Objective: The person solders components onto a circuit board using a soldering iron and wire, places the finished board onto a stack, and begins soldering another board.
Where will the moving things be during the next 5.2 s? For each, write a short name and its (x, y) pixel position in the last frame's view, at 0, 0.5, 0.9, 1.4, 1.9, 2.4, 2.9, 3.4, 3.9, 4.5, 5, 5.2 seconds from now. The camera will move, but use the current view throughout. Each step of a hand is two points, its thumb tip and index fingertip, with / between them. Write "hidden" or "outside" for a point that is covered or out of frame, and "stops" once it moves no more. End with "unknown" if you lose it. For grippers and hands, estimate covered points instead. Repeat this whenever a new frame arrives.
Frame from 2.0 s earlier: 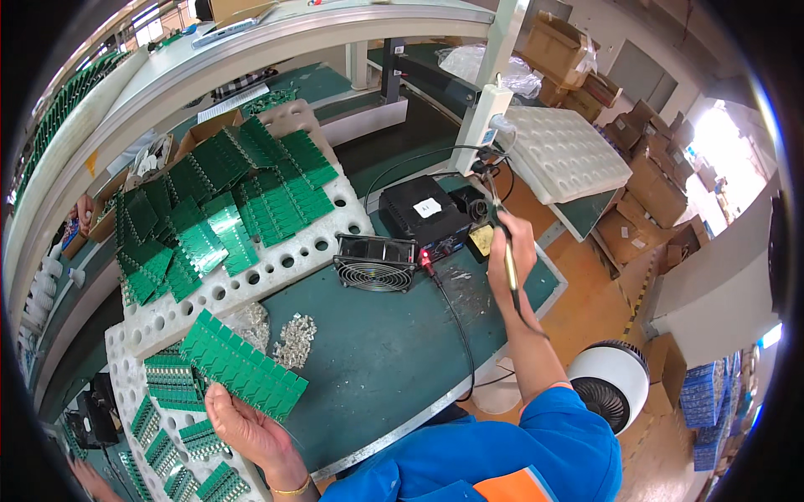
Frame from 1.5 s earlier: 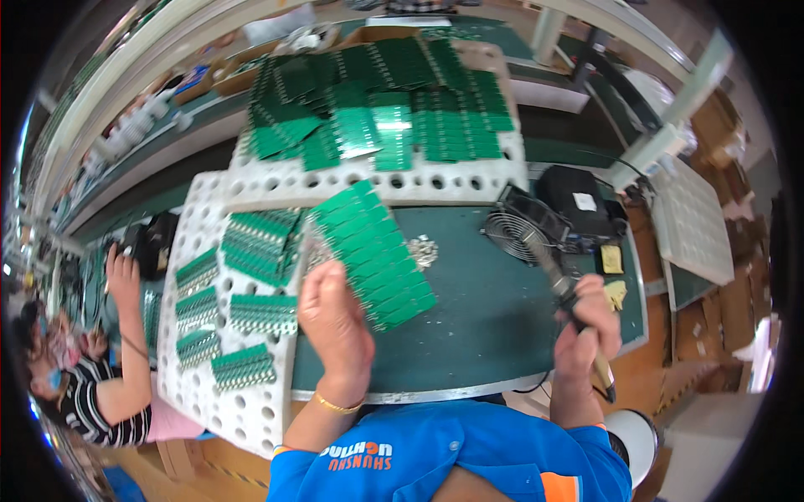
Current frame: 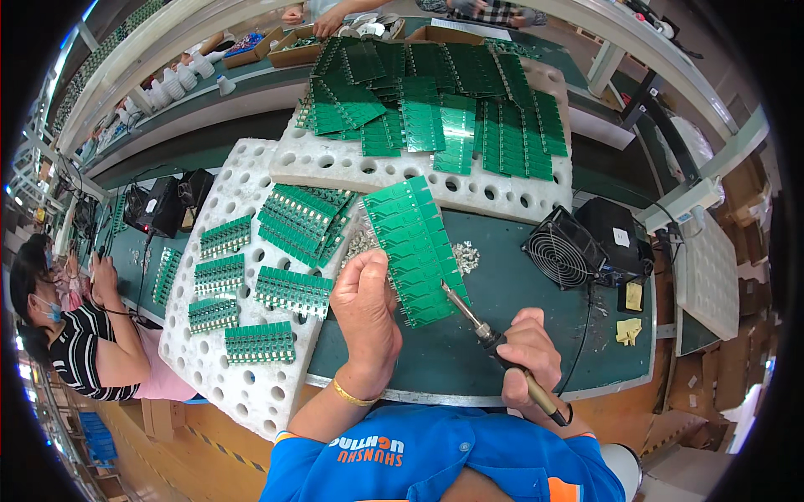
soldering iron: (498, 348) (514, 303) (490, 279) (486, 270) (477, 265) stops
green circuit board panel: (416, 251) (429, 264) (432, 267) (428, 264) (418, 260) (413, 263) (414, 265) (421, 261) stops
left hand: (373, 250)/(383, 251) (387, 258)/(397, 258) (393, 260)/(402, 265) (394, 262)/(402, 264) (382, 259)/(393, 262) (373, 265)/(386, 266) (374, 268)/(385, 269) (393, 268)/(399, 257) (394, 270)/(400, 258) (387, 275)/(401, 262) stops
right hand: (501, 371)/(499, 347) (509, 346)/(507, 318) (467, 306)/(483, 287) (465, 296)/(479, 281) (459, 290)/(471, 275) (454, 290)/(466, 274) (456, 291)/(468, 276) (462, 287)/(473, 273) (464, 284)/(473, 268) (464, 286)/(474, 273) stops

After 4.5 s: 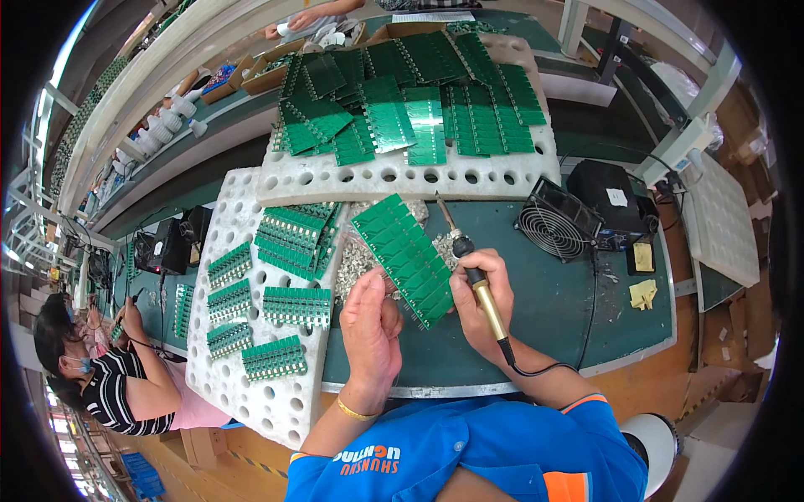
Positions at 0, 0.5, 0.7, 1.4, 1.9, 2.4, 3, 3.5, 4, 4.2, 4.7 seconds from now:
soldering iron: (465, 252) (464, 253) (464, 254) (463, 256) (464, 263) (466, 270) (473, 265) (479, 262) stops
green circuit board panel: (404, 260) (404, 258) (406, 258) (406, 257) (407, 257) (408, 258) (414, 256) (423, 260) (421, 257) stops
left hand: (372, 277)/(387, 263) (374, 276)/(388, 263) (374, 274)/(389, 263) (373, 275)/(390, 266) (374, 276)/(391, 269) (379, 273)/(392, 266) (388, 273)/(400, 265) (401, 277)/(410, 268) (403, 280)/(407, 265) stops
right hand: (452, 276)/(460, 261) (450, 277)/(457, 264) (451, 276)/(458, 263) (450, 278)/(458, 266) (450, 282)/(459, 272) (453, 285)/(460, 279) (453, 283)/(464, 274) (455, 287)/(470, 272) stops

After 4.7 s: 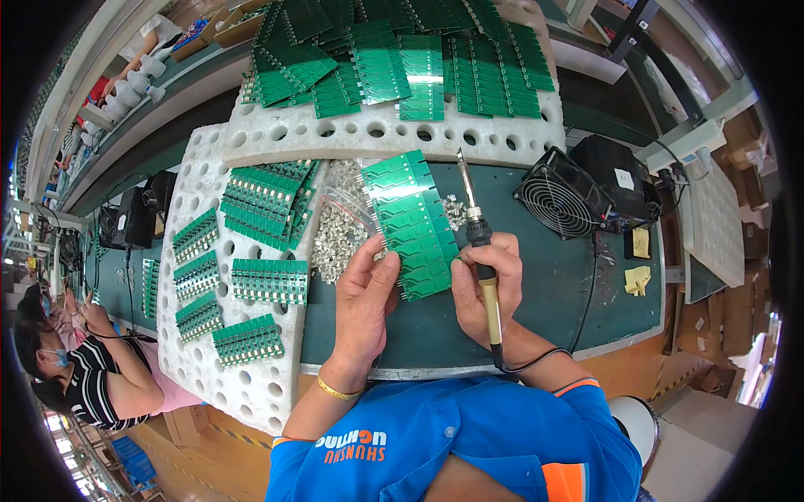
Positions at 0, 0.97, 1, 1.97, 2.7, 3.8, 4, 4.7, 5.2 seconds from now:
soldering iron: (480, 236) (477, 231) (477, 231) (503, 241) (523, 256) (433, 315) (354, 324) (287, 320) (314, 314)
green circuit board panel: (411, 225) (406, 221) (405, 220) (406, 197) (356, 13) hidden hidden hidden hidden
green circuit board panel: (247, 340) (247, 340) (247, 340) (247, 340) (247, 340) (247, 340) (247, 340) (246, 341) (234, 357)
left hand: (390, 256)/(393, 231) (399, 271)/(389, 231) (398, 271)/(388, 230) (400, 249)/(410, 239) (332, 13)/(334, 26) (215, 355)/(221, 355) (220, 343)/(226, 348) (223, 347)/(224, 350) (212, 365)/(212, 365)

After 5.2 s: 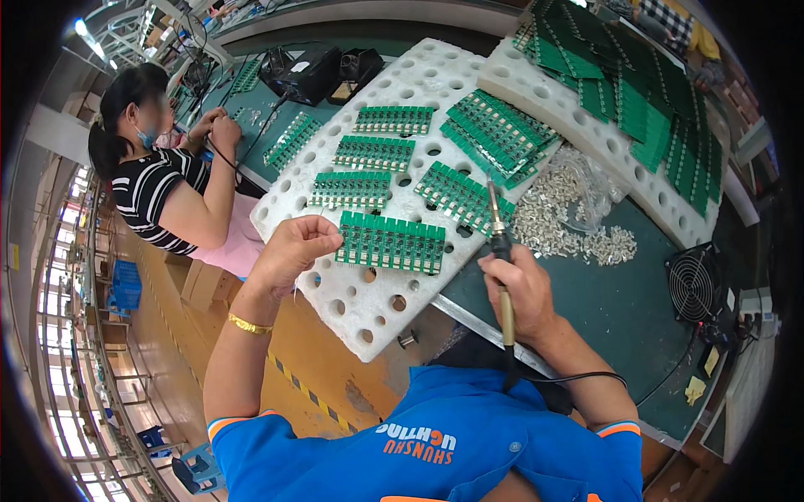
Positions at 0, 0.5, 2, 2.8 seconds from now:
soldering iron: (501, 252) (642, 324) (623, 344) (616, 343)
green circuit board panel: (391, 243) (565, 274) (599, 323) (597, 320)
thin solder wire: (295, 289) hidden (455, 340) (463, 348)
left hand: (340, 240)/(337, 240) (486, 268)/(477, 266) (559, 369)/(563, 366) (560, 372)/(567, 368)
right hand: (487, 277)/(488, 263) (603, 330)/(627, 333) (592, 357)/(613, 350) (592, 356)/(610, 346)

